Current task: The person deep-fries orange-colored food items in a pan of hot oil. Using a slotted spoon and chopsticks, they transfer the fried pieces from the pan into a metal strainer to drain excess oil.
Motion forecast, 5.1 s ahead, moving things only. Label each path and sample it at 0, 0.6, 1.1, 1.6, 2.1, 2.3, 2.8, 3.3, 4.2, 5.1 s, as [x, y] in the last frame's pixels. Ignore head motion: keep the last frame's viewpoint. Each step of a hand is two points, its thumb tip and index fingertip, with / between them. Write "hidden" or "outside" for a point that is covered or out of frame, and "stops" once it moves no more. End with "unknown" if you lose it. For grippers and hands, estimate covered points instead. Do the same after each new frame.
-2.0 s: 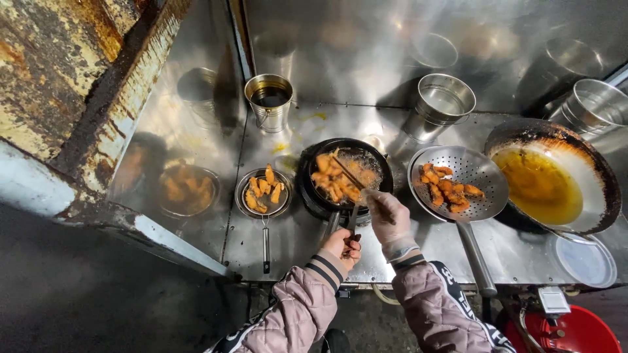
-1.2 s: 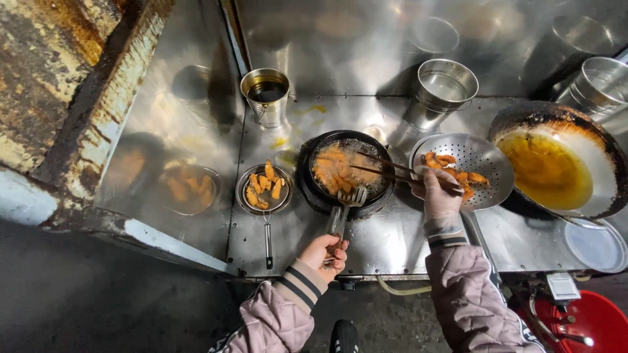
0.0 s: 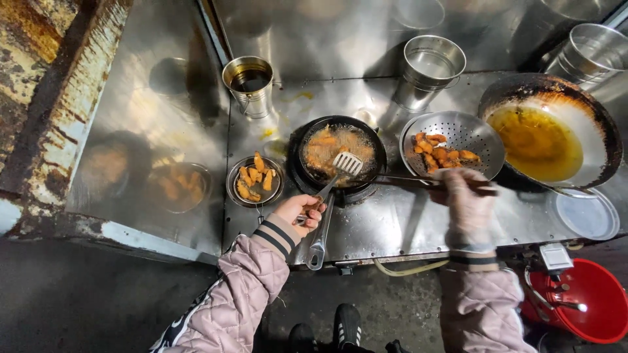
metal slotted spatula with wooden handle: [327, 188] [314, 214] [296, 214] [294, 209] [295, 206] [293, 205] [293, 201] [294, 197] [298, 195] [301, 187]
pair of long wooden chopsticks: [432, 183] [418, 178] [399, 176] [422, 170] [426, 166] [422, 166] [416, 171] [393, 166] [407, 140] [402, 147]
left hand: [317, 202]/[319, 202] [291, 235]/[299, 234] [282, 237]/[289, 232] [286, 228]/[290, 224] [286, 226]/[289, 222] [285, 225]/[288, 222] [286, 221]/[290, 218] [290, 218]/[292, 213] [296, 216]/[296, 212] [303, 204]/[304, 203]
right hand: [436, 169]/[441, 172] [436, 165]/[433, 169] [415, 162]/[418, 163] [437, 153]/[446, 156] [447, 150]/[452, 153] [431, 153]/[439, 153] [424, 155]/[428, 155] [406, 159]/[407, 154] [420, 130]/[423, 133] [424, 137]/[432, 140]

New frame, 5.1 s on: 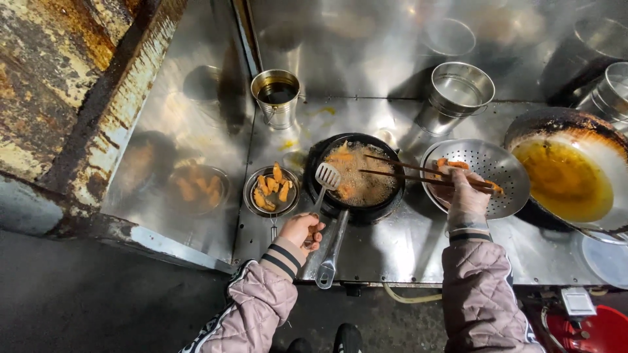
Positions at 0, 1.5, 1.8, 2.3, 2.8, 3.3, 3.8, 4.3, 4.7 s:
pair of long wooden chopsticks: [424, 175] [391, 184] [377, 177] [386, 179] [405, 189] [432, 205] [426, 206] [435, 215] [401, 223]
left hand: [318, 221]/[319, 221] [321, 226]/[322, 225] [321, 226]/[322, 225] [322, 227]/[323, 225] [313, 226]/[308, 208] [317, 233]/[310, 213] [322, 244]/[315, 224] [317, 244]/[310, 223] [313, 243]/[306, 220]
right hand: [448, 167]/[456, 170] [399, 183]/[401, 185] [384, 181]/[386, 182] [392, 177]/[395, 180] [415, 187]/[425, 187] [448, 203]/[449, 202] [432, 205]/[435, 204] [447, 211]/[449, 210] [412, 219]/[417, 219]

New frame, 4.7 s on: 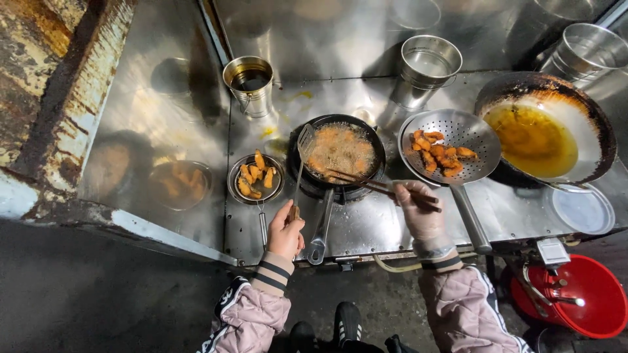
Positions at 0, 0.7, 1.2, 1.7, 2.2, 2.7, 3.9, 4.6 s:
metal slotted spatula with wooden handle: [298, 183] [303, 184] [308, 187] [306, 195] [285, 192] [290, 189] [295, 183] [296, 184]
pair of long wooden chopsticks: [383, 189] [411, 180] [408, 190] [409, 204] [369, 199] [381, 189] [409, 182] [399, 175]
left hand: [302, 220]/[292, 199] [307, 222]/[297, 201] [310, 225]/[301, 205] [309, 230]/[299, 210] [291, 227]/[281, 208] [296, 226]/[285, 206] [300, 218]/[291, 199] [301, 221]/[290, 201]
right hand: [393, 184]/[398, 184] [424, 173]/[424, 176] [417, 183]/[417, 186] [423, 200]/[420, 196] [382, 200]/[386, 198] [406, 185]/[404, 189] [424, 171]/[425, 176] [409, 170]/[414, 171]

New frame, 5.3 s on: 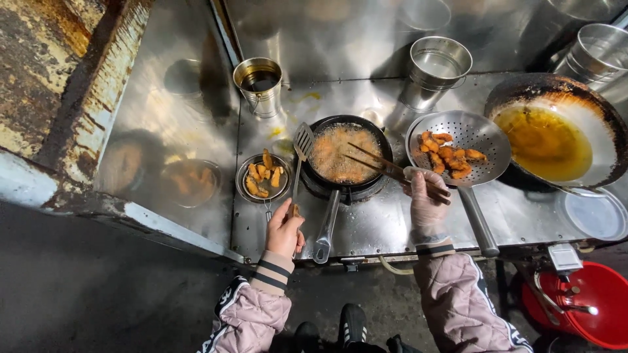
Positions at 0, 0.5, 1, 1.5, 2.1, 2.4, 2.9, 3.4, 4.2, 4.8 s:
pair of long wooden chopsticks: [397, 173] [373, 171] [381, 172] [393, 185] [405, 184] [408, 182] [402, 183] [401, 181] [417, 172] [435, 156]
clump of orange fried food pieces: hidden hidden hidden hidden hidden hidden hidden hidden [352, 145] [360, 121]
right hand: [413, 169]/[414, 169] [402, 170]/[404, 173] [408, 170]/[407, 175] [408, 179]/[411, 182] [440, 186]/[450, 199] [450, 186]/[451, 195] [426, 174]/[426, 179] [434, 176]/[433, 182] [465, 182]/[456, 185] [488, 168]/[476, 170]

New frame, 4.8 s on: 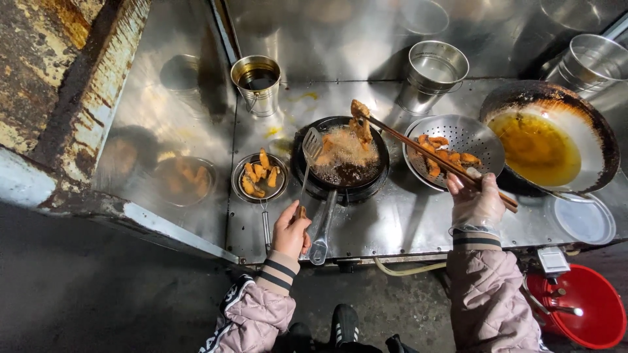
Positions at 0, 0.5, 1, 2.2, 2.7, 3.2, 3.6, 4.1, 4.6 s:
metal slotted spatula with wooden handle: [305, 181] [308, 181] [309, 182] [295, 184] [309, 194] [319, 194] [310, 193] [316, 183] [330, 143]
pair of long wooden chopsticks: [437, 159] [455, 163] [534, 185] [356, 183] [376, 176] [383, 176] [387, 179] [421, 180] [425, 153]
clump of orange fried food pieces: [360, 123] [372, 126] [454, 146] [449, 151] [449, 151] [449, 151] [449, 151] [449, 151] hidden
left hand: [309, 219]/[299, 200] [312, 218]/[302, 200] [313, 221]/[304, 199] [301, 220]/[289, 201] [310, 220]/[303, 208] [324, 214]/[323, 208] [317, 231]/[307, 212] [324, 222]/[313, 208] [341, 206]/[325, 189]
right hand: [489, 172]/[477, 174] [509, 173]/[503, 178] [587, 199]/[571, 201] [368, 203]/[364, 198] [402, 177]/[397, 178] [412, 177]/[407, 179] [412, 176]/[413, 179] [453, 176]/[451, 180] [436, 121]/[420, 136]

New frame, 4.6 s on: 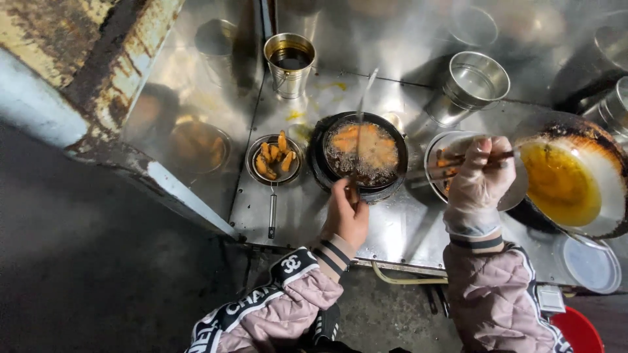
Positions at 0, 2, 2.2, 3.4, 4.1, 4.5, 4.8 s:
metal slotted spatula with wooden handle: [359, 137] outside outside hidden hidden outside outside
pair of long wooden chopsticks: [466, 167] hidden hidden hidden hidden outside outside
left hand: [362, 203]/[349, 183] [218, 337]/[218, 332] outside outside unknown

